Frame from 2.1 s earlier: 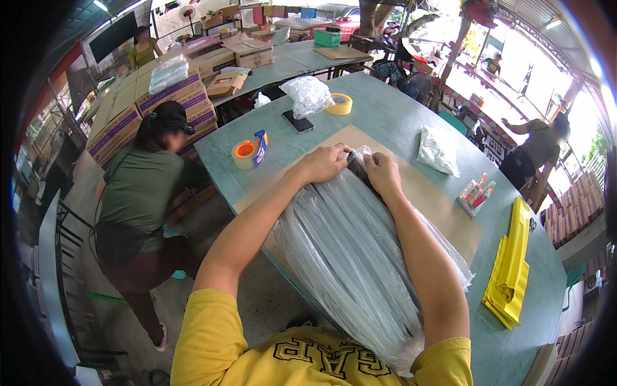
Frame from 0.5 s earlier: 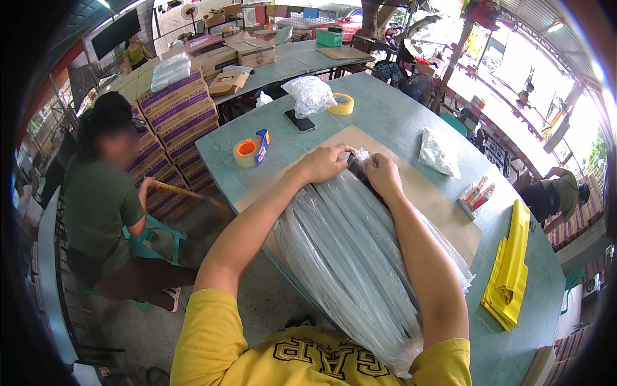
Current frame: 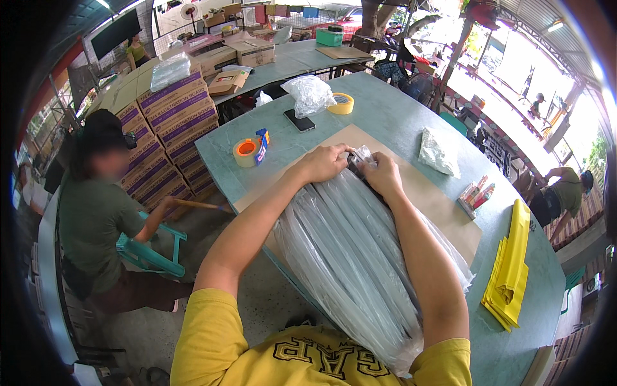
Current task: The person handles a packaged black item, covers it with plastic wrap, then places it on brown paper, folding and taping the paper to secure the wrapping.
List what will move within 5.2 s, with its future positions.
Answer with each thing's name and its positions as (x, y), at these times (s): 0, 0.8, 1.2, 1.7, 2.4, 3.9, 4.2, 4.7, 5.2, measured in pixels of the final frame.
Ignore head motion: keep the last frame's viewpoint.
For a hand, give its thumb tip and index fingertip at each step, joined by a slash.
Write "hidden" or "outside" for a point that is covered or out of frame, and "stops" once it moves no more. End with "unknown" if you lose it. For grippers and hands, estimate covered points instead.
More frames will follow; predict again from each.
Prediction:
stack of black items in clear plastic bags: (359, 259) (357, 259) (357, 259) (356, 260) (358, 255) (353, 258) (358, 261) (371, 265) (366, 266)
left hand: (341, 162)/(349, 149) (338, 160)/(346, 151) (338, 160)/(350, 147) (337, 160)/(344, 150) (343, 160)/(344, 155) (350, 160)/(335, 162) (349, 155)/(337, 159) (357, 157)/(347, 157) (350, 160)/(340, 161)
right hand: (360, 164)/(369, 159) (363, 162)/(366, 163) (365, 162)/(367, 163) (363, 160)/(370, 160) (368, 162)/(373, 157) (356, 152)/(360, 153) (349, 168)/(358, 176) (450, 273)/(441, 263) (383, 198)/(371, 207)

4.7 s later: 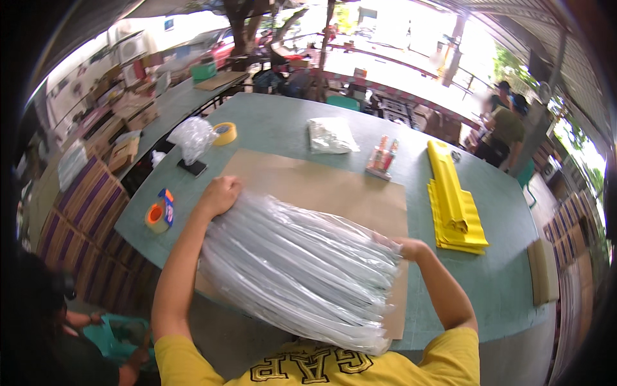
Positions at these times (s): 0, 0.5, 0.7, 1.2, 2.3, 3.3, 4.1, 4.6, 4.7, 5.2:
stack of black items in clear plastic bags: (299, 270) (294, 274) (290, 272) (282, 272) (270, 280) (285, 275) (286, 268) (283, 273) (282, 271) (311, 275)
left hand: (242, 181)/(235, 184) (235, 187)/(228, 191) (228, 183)/(223, 188) (220, 177)/(215, 184) (200, 185)/(201, 176) (205, 183)/(207, 173) (218, 178)/(221, 172) (210, 179)/(213, 175) (212, 179)/(216, 174) (255, 231)/(277, 180)
right hand: (378, 242)/(368, 236) (273, 209)/(274, 220) (242, 194)/(238, 206) (241, 187)/(235, 188) (256, 246)/(261, 252) (256, 196)/(256, 215) (289, 308)/(282, 245) (296, 320)/(273, 258) (299, 312)/(277, 249) (297, 282)/(298, 220)

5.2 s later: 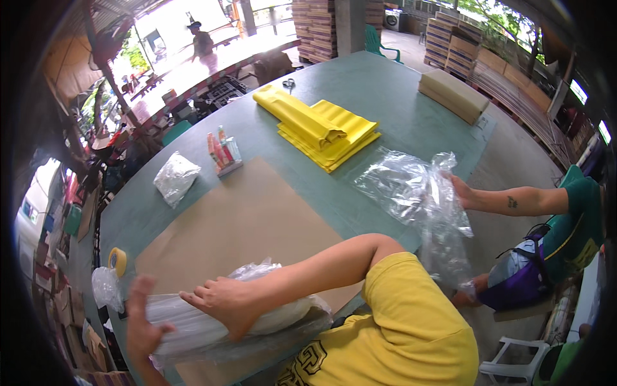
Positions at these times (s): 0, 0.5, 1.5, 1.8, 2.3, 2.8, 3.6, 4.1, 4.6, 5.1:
stack of black items in clear plastic bags: (236, 318) (228, 306) (221, 309) (220, 304) (208, 311) (206, 307) (207, 304) (207, 313) (206, 305) (200, 293)
loose clear plastic wrap: (422, 198) (364, 222) (326, 155) (294, 82) (202, 104) (200, 131) (210, 138) (204, 162) (220, 152) (222, 139)
left hand: (176, 327)/(146, 281) (226, 329)/(200, 290) (230, 326)/(204, 293) (233, 326)/(210, 293) (232, 331)/(209, 298) (231, 327)/(207, 294) (229, 326)/(204, 292) (233, 336)/(204, 305) (231, 327)/(204, 295) (226, 316)/(200, 282)
right hand: (233, 333)/(185, 293) (382, 198)/(360, 158) (353, 139)/(351, 134) (313, 94)/(310, 89) (224, 121)/(223, 114) (225, 162)/(222, 147) (236, 167)/(227, 155) (231, 178)/(219, 169) (249, 166)/(236, 158) (255, 152)/(250, 149)

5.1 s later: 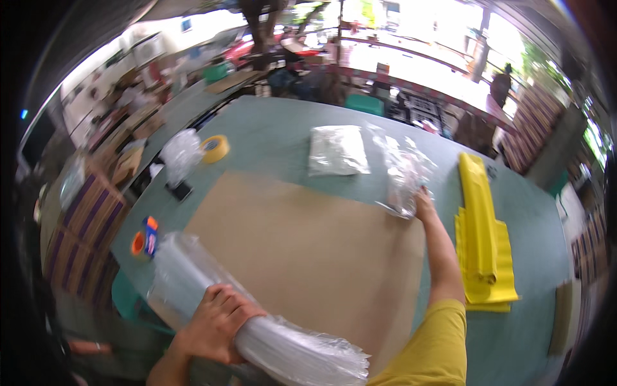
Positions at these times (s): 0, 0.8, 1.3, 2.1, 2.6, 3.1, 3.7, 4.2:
stack of black items in clear plastic bags: (251, 318) (241, 350) (239, 355) (236, 342) (245, 349) (255, 330) (271, 329) (273, 321)
loose clear plastic wrap: (402, 169) (399, 181) stops
left hand: (250, 356)/(263, 316) (243, 372)/(241, 330) (236, 369)/(238, 336) (156, 305)/(170, 258) (153, 272)/(175, 261) (149, 264)/(165, 254) (149, 273)/(183, 253) (164, 264)/(180, 260)
right hand: (414, 208)/(413, 201) (350, 349)/(329, 316) outside/(279, 354) (274, 385)/(295, 348) outside/(359, 373) (312, 381)/(358, 357) (346, 379)/(368, 352) outside/(377, 347)

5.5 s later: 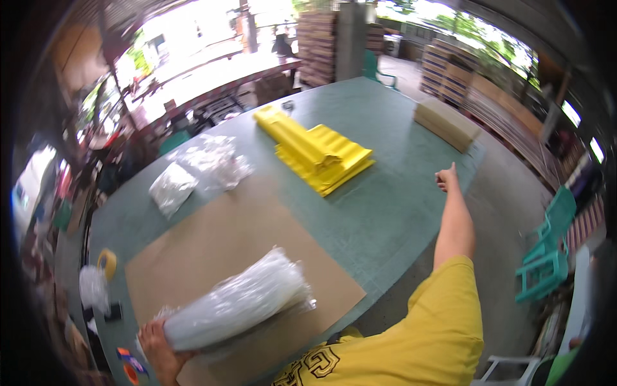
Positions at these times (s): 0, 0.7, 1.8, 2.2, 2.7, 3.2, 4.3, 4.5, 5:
stack of black items in clear plastic bags: (233, 307) (241, 313) (228, 304) (207, 287) (173, 280) (190, 301) (188, 295) (200, 301) (200, 274)
left hand: (189, 350)/(160, 311) (184, 347)/(158, 319) (172, 334)/(168, 320) (187, 335)/(186, 325) (153, 363)/(132, 337) (184, 329)/(148, 311) (135, 348)/(134, 324) (148, 348)/(140, 332) (156, 293)/(175, 303)
right hand: (436, 175)/(453, 164) (274, 297)/(268, 232) (290, 293)/(297, 251) (202, 280)/(206, 227) (140, 334)/(114, 288) (201, 318)/(175, 263) (254, 306)/(254, 276) (268, 319)/(263, 292) (240, 290)/(252, 277)

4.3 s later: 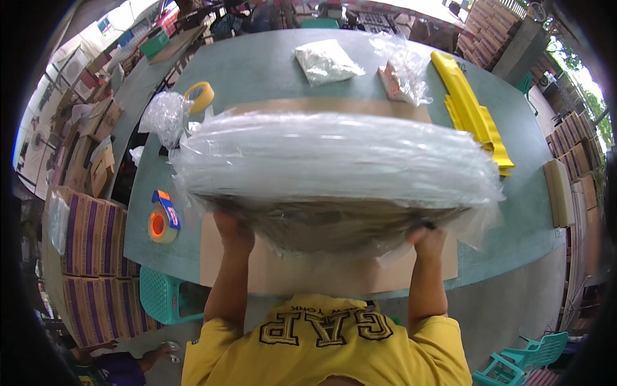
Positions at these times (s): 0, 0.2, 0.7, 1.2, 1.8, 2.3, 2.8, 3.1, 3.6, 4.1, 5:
stack of black items in clear plastic bags: (333, 179) (330, 191) (332, 159) (332, 196) (324, 191) (316, 178) (315, 178) (319, 188) (315, 187) (330, 193) (330, 193)
brown paper sheet: (328, 207) (328, 207) (328, 207) (328, 207) (328, 207) (344, 213) (358, 217) (349, 210) (345, 200) (355, 197) (343, 204)
left hand: (206, 216)/(212, 181) (221, 221)/(215, 194) (265, 155)/(270, 176) (284, 168)/(277, 188) (281, 161)/(277, 175) (277, 152)/(275, 160) (275, 156)/(276, 164) (279, 165)/(277, 181) (276, 166)/(264, 183) (360, 182)/(353, 175) (322, 148)/(309, 126)
right hand: (405, 229)/(410, 197) (388, 246)/(395, 216) (369, 200)/(376, 193) (363, 212)/(369, 220) (419, 226)/(422, 235) (429, 294)/(436, 296) (447, 298)/(448, 299) (454, 284)/(452, 283) (443, 210)/(442, 214) (434, 211)/(440, 207) (446, 215)/(445, 220)

